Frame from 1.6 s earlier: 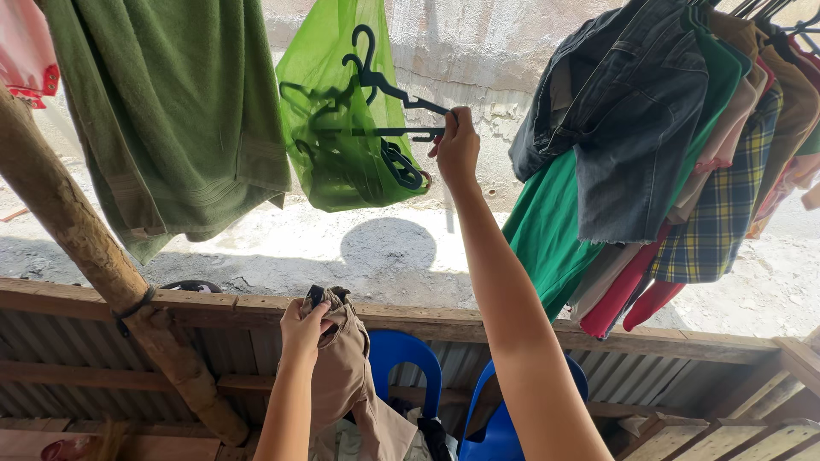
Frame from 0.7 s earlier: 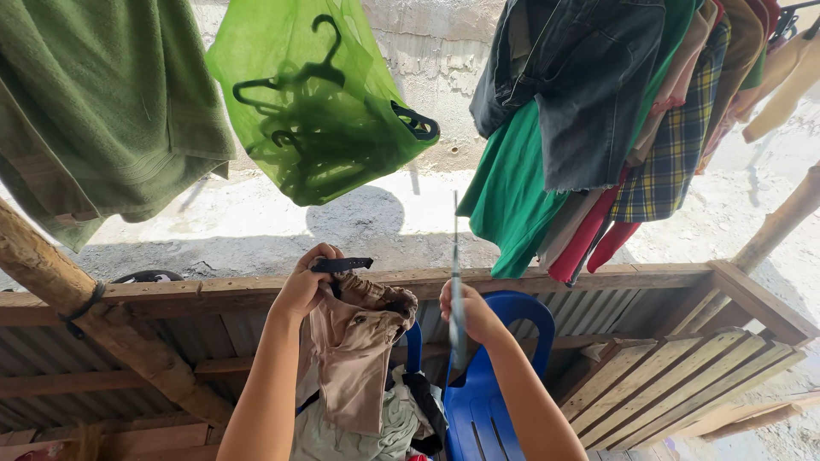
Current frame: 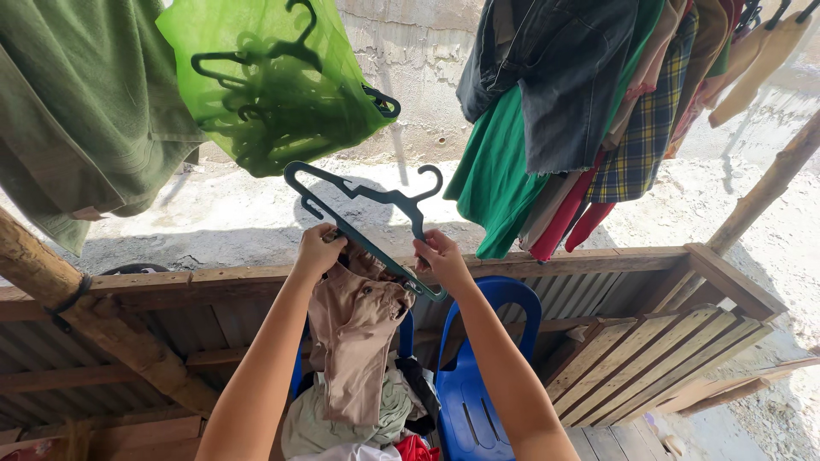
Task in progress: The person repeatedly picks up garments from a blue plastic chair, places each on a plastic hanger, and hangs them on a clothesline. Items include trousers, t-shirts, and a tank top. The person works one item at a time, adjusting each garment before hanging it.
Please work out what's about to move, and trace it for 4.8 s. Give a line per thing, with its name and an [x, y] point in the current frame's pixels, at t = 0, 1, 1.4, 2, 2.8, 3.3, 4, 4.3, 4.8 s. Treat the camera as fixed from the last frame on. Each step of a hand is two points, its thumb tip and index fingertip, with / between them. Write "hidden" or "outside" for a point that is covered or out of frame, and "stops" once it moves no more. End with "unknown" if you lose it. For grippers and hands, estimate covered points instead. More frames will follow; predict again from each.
beige trousers: [355, 327] [340, 315] [329, 303] [323, 302] [381, 291] [390, 267] [452, 258] [463, 234] [512, 162]
dark teal plastic hanger: [375, 224] [393, 249] [404, 233] [400, 218] [419, 219] [408, 201] [458, 165] [479, 143] [545, 48]
left hand: [343, 240]/[338, 233] [373, 227]/[358, 233] [370, 231]/[356, 221] [352, 226]/[338, 210] [372, 260]/[363, 239] [356, 225]/[354, 201] [393, 201]/[384, 182] [410, 172]/[399, 160] [464, 136]/[455, 96]
right hand: [414, 240]/[413, 241] [413, 250]/[421, 248] [425, 236]/[431, 239] [412, 231]/[395, 232] [500, 217]/[491, 217] [490, 216]/[485, 171] [539, 188]/[534, 184] [579, 192]/[575, 166] [611, 96]/[615, 76]

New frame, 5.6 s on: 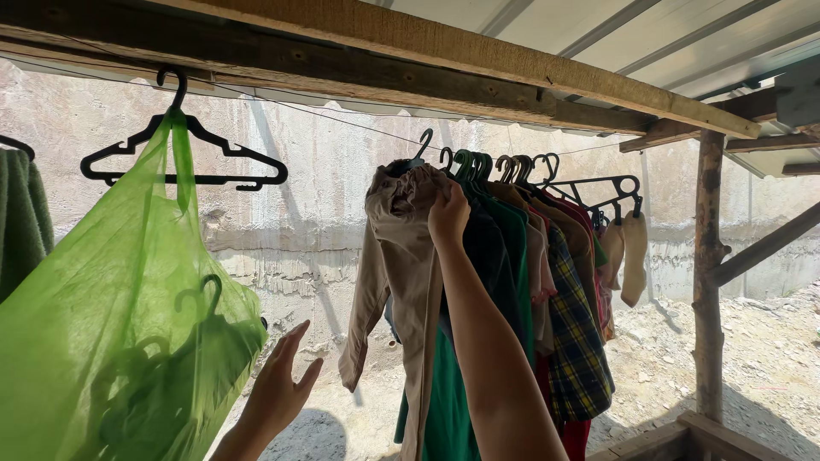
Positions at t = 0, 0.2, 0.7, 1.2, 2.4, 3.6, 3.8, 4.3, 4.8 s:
beige trousers: [404, 262] [402, 265] [397, 275] [373, 301] stops
left hand: [320, 361]/[306, 319] [316, 367]/[302, 326] outside/[252, 419] outside outside outside outside outside outside
right hand: [440, 191]/[443, 182] [434, 198]/[445, 189] [427, 368]/[452, 342] outside outside outside outside outside [294, 330]/[289, 319]

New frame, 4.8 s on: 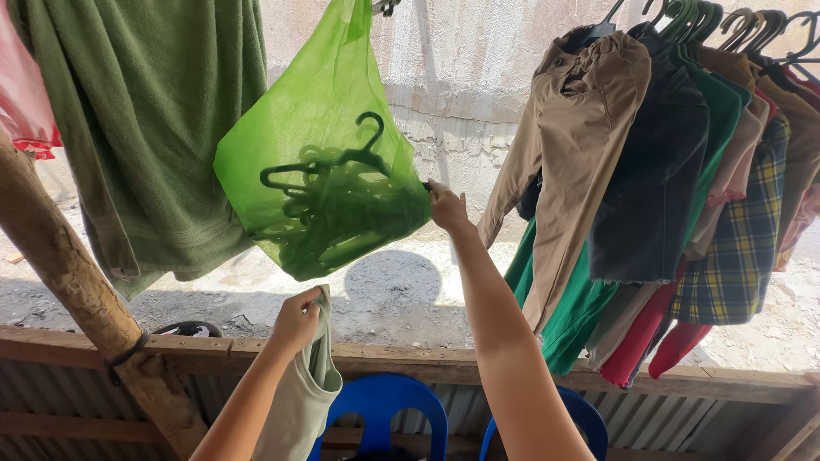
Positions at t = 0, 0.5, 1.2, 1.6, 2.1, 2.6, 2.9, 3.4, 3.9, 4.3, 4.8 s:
pale green t-shirt: [301, 397] [329, 388] [316, 397] [330, 394] [337, 382] [344, 371] [348, 341] [336, 352] [335, 360] [336, 410] [242, 431]
dark teal plastic hanger: [352, 173] [329, 166] [385, 154] [393, 112] [418, 114] [391, 120] [378, 101] [380, 84] [324, 170] [321, 242] [294, 249]
dark teal plastic hanger: hidden hidden [353, 156] [384, 146] [416, 130] [422, 151] [426, 139] [414, 104] [385, 206] [325, 251] [327, 279]
left hand: [315, 304]/[319, 290] [315, 302]/[320, 287] [323, 301]/[326, 284] [335, 287]/[339, 271] [342, 289]/[345, 273] [356, 270]/[349, 256] [356, 258]/[346, 244] [348, 258]/[344, 253] [370, 262]/[363, 250] [322, 270]/[322, 288] [307, 300]/[298, 315]
right hand: [432, 190]/[428, 180] [389, 186]/[396, 193] [435, 160]/[436, 162] [457, 142]/[459, 144] [463, 164]/[458, 163] [462, 180]/[460, 184] [459, 151]/[455, 151] [455, 112]/[450, 114] [429, 203]/[423, 209] [421, 250]/[416, 257] [408, 248]/[405, 250]

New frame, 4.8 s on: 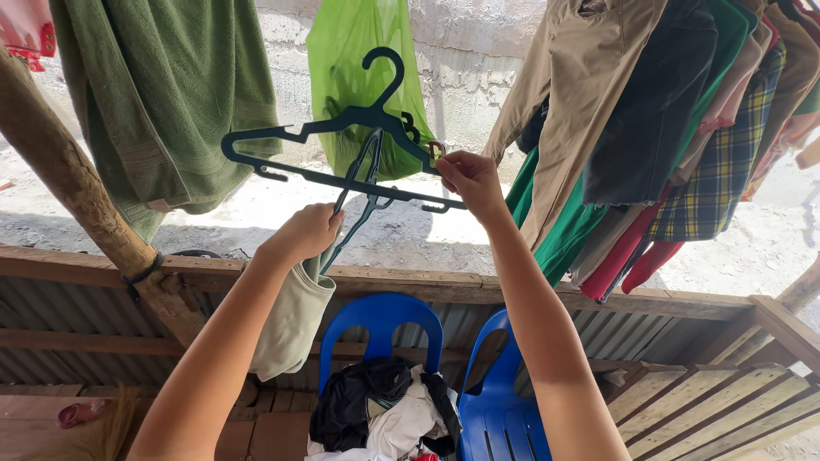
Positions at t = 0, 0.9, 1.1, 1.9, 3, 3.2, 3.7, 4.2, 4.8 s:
pale green t-shirt: [292, 320] [353, 363] [324, 354] [331, 306] [349, 310] [343, 297] [359, 274] [331, 301] [326, 280]
dark teal plastic hanger: [352, 147] [374, 161] [348, 173] [435, 122] [350, 179] stops
dark teal plastic hanger: [355, 199] [365, 211] [386, 222] [295, 185] [351, 172] [363, 175] [395, 151] [430, 229] [386, 222]
left hand: [341, 214]/[331, 228] [361, 223]/[350, 247] [375, 226]/[363, 239] [285, 201]/[281, 218] [342, 194]/[331, 218] [356, 184]/[348, 208] [365, 203]/[365, 191] [344, 215]/[346, 205] [353, 207]/[334, 207]
right hand: [439, 164]/[434, 166] [427, 183]/[431, 202] [407, 185]/[414, 201] [494, 128]/[495, 140] [425, 155]/[439, 164] [398, 155]/[426, 131] [426, 181]/[421, 191] [441, 216]/[463, 235] [396, 219]/[408, 218]

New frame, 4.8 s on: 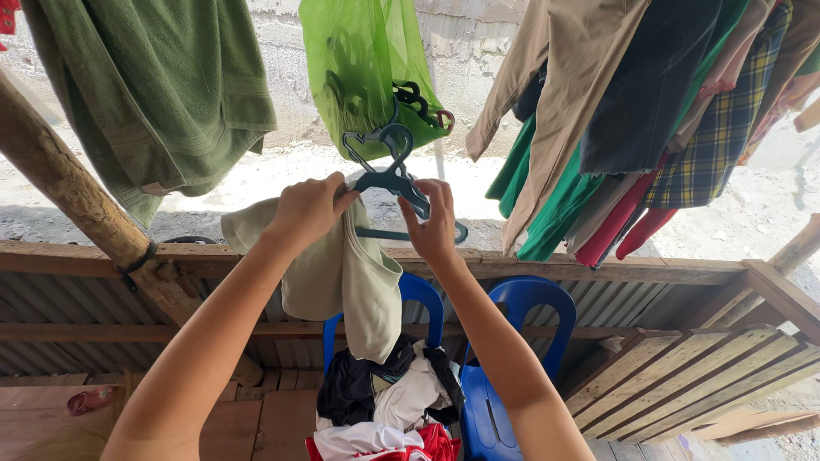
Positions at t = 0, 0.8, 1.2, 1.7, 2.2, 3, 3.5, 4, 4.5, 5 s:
pale green t-shirt: [333, 266] [318, 320] [346, 297] [393, 291] [403, 284] [495, 250] [587, 149] [536, 35] [522, 38] [545, 46]
dark teal plastic hanger: [391, 205] [324, 255] [359, 245] [412, 232] [430, 213] [513, 159] [633, 16] outside outside outside
left hand: [357, 191]/[337, 192] [286, 268]/[274, 264] [327, 252]/[317, 250] [330, 233]/[326, 233] [341, 216]/[332, 203] [436, 182]/[428, 162] [420, 170]/[408, 138] [426, 148]/[414, 117] [443, 144]/[429, 111] [412, 186]/[397, 157]
right hand: [402, 201]/[414, 200] [413, 272]/[404, 267] [407, 262]/[404, 255] [463, 252]/[464, 243] [489, 224]/[484, 224] [613, 182]/[605, 183] [715, 40]/[714, 49] outside outside [574, 60]/[593, 47]

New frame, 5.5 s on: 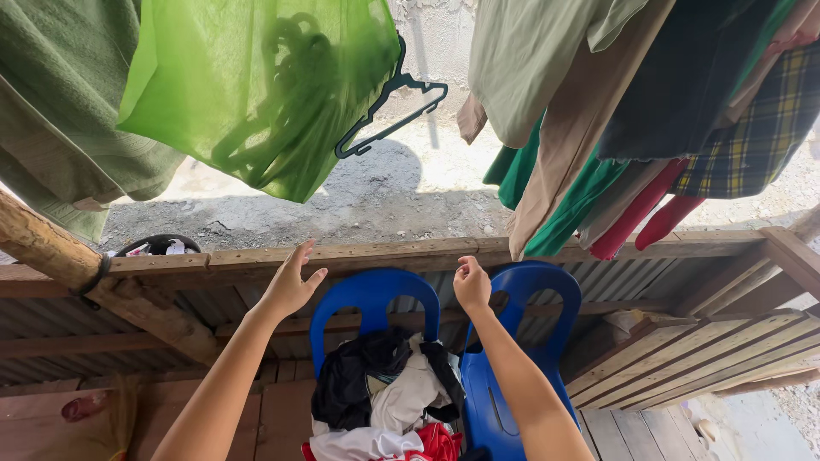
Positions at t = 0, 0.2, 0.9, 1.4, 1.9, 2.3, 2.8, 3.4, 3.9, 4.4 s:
dark printed tank top: [352, 378] [352, 378] [351, 382] [373, 317] [370, 353] [375, 340] [401, 355] [381, 312] [415, 306] [387, 299]
left hand: [325, 272]/[312, 239] [319, 294]/[308, 265] [327, 340]/[324, 317] [367, 278]/[363, 242] [393, 278]/[385, 263] [354, 243]/[359, 235] [429, 286]/[427, 293] [321, 188]/[334, 197] [292, 198]/[297, 179] [289, 183]/[271, 115]
right hand: [461, 270]/[460, 261] [425, 338]/[423, 327] [380, 360]/[384, 355] [363, 251]/[363, 242] [392, 235]/[383, 224] [439, 242]/[440, 242] [377, 234]/[377, 238] [491, 250]/[488, 256] [576, 153]/[561, 147] [521, 153]/[503, 148]

